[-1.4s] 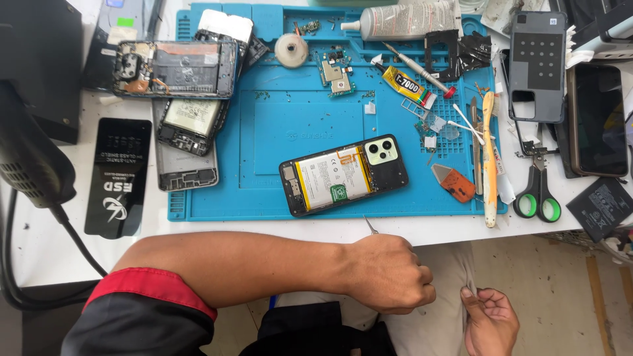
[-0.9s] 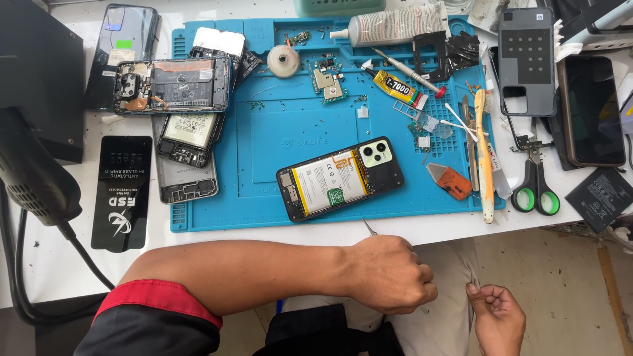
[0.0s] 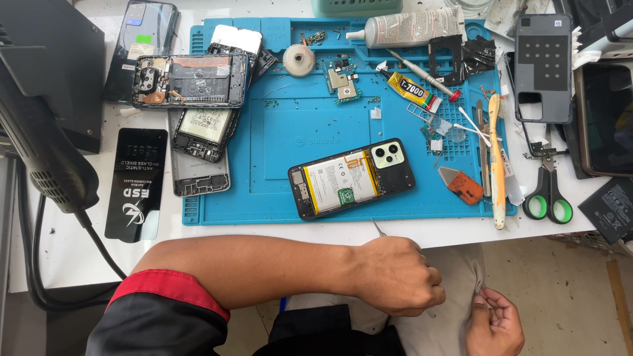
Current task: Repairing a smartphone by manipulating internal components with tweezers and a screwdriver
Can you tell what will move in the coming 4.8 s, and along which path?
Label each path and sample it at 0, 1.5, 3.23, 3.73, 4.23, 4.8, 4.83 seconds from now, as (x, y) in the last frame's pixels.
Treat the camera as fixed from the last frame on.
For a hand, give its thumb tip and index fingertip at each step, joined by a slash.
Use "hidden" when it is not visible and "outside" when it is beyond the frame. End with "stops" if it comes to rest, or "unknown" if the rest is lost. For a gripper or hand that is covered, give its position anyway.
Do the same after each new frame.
silver tweezers: (382, 232) (383, 235) hidden outside (462, 339) (457, 333) (461, 334)
left hand: (427, 295)/(420, 289) (428, 297)/(422, 293) outside outside/(461, 346) (455, 343)/(452, 323) (382, 230)/(374, 160) (380, 226)/(371, 159)
right hand: (480, 297)/(485, 292) (457, 295)/(477, 280) unknown

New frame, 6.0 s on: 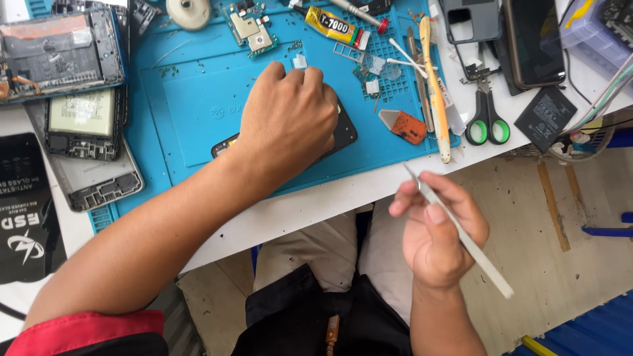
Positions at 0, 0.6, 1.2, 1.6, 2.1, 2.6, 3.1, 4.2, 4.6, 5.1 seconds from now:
silver tweezers: (460, 232) (427, 152) (424, 155) (423, 156) (423, 157) (422, 159) (418, 159) stops
opened smartphone with exposed battery: (287, 138) (288, 136) (295, 150) (290, 150) (284, 145) stops
camera lens cover plate: hidden hidden (332, 96) (325, 89) (338, 83) (337, 76) (327, 70) (313, 50) (291, 20) hidden
left hand: (326, 118)/(309, 116) (318, 98)/(314, 123) (320, 105)/(304, 111) (314, 85)/(295, 92) (317, 74)/(318, 79) (314, 66)/(308, 78) (299, 64)/(289, 78) (294, 54)/(284, 62) (278, 35)/(264, 43) unknown
right hand: (428, 209)/(422, 178) (404, 123)/(404, 96) (400, 128)/(398, 99) (398, 127)/(396, 100) (399, 129)/(397, 101) (395, 131)/(393, 103) (392, 131)/(390, 103) stops

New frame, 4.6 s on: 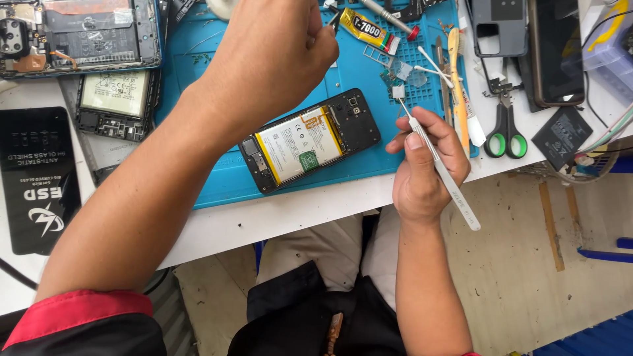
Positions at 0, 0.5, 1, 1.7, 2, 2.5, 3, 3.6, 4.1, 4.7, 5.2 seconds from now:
silver tweezers: (440, 166) (440, 167) (439, 167) (439, 167) (440, 167) (440, 164) (442, 167) (442, 165) (456, 177) (537, 198) (471, 127)
camera lens cover plate: (334, 20) hidden hidden (249, 12) (239, 11) (229, 19) (237, 20) stops
right hand: (414, 137)/(417, 112) (416, 139)/(418, 113) (413, 136)/(417, 113) (413, 139)/(417, 113) (416, 138)/(416, 114) (415, 135)/(416, 110) (417, 139)/(422, 113) (422, 140)/(423, 114) (457, 155)/(445, 123) (522, 180)/(560, 189) (453, 168)/(454, 150)

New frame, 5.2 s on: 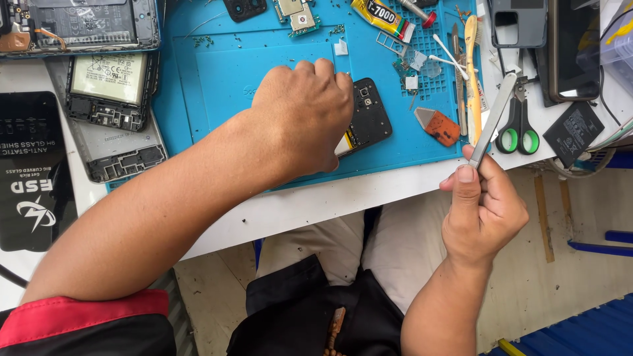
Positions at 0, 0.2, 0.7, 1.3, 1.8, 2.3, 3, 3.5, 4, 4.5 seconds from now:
silver tweezers: (492, 124) (551, 155) (461, 123) (448, 104) (453, 99) (455, 101) (455, 101) (446, 95) (433, 62) (433, 62)
silver screwdriver with red cap: (412, 6) (412, 6) (412, 6) (412, 6) (412, 6) (412, 6) (412, 6) (412, 6) outside (447, 0)
left hand: (334, 164)/(329, 98) (334, 165)/(330, 99) (332, 166)/(330, 100) (330, 168)/(318, 103) (328, 171)/(319, 104) (329, 170)/(321, 104) (334, 166)/(325, 104) (332, 156)/(330, 106) (326, 135)/(335, 112) (339, 139)/(336, 102)
right hand: (470, 166)/(470, 147) (515, 181)/(501, 177) (451, 157)/(464, 150) (441, 127)/(453, 118) (446, 117)/(458, 106) (440, 136)/(455, 120) (487, 160)/(488, 156) (456, 133)/(456, 127) (414, 13)/outside (482, 14)/(469, 15)

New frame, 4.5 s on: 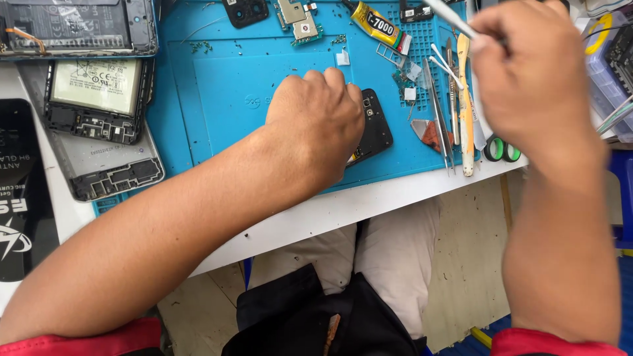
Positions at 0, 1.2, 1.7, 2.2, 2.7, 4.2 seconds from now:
silver screwdriver with red cap: (460, 24) (456, 134) (441, 136) (434, 139) (433, 140) (424, 132)
left hand: (341, 150)/(338, 114) (338, 186)/(331, 108) (333, 186)/(322, 112) (333, 187)/(325, 110) stops
right hand: (487, 37)/(473, 37) (451, 123)/(446, 130) (428, 127)/(452, 146) (421, 129)/(442, 143) (419, 132)/(459, 148) (413, 137)/(410, 119)

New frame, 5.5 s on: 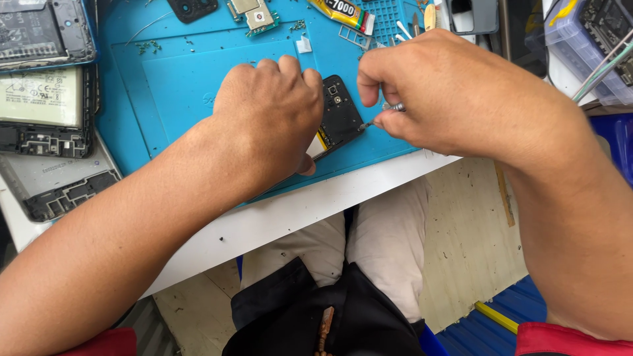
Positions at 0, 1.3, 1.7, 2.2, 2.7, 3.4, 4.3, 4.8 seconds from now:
silver screwdriver with red cap: (394, 110) (395, 115) (388, 121) (386, 120) (406, 117) (401, 119) (395, 122) (429, 127)
left hand: (312, 175)/(298, 96) (317, 174)/(294, 104) (349, 139)/(355, 102) (337, 126)/(343, 123) (337, 129)/(344, 131) (333, 129)/(342, 137) (341, 123)/(348, 134) (345, 123)/(351, 128)
right hand: (393, 114)/(379, 108) (387, 81)/(426, 105) (394, 110)/(386, 89) (380, 104)/(414, 97) (407, 125)/(385, 101) (392, 128)/(371, 101) (399, 107)/(417, 118) (405, 130)/(403, 118)

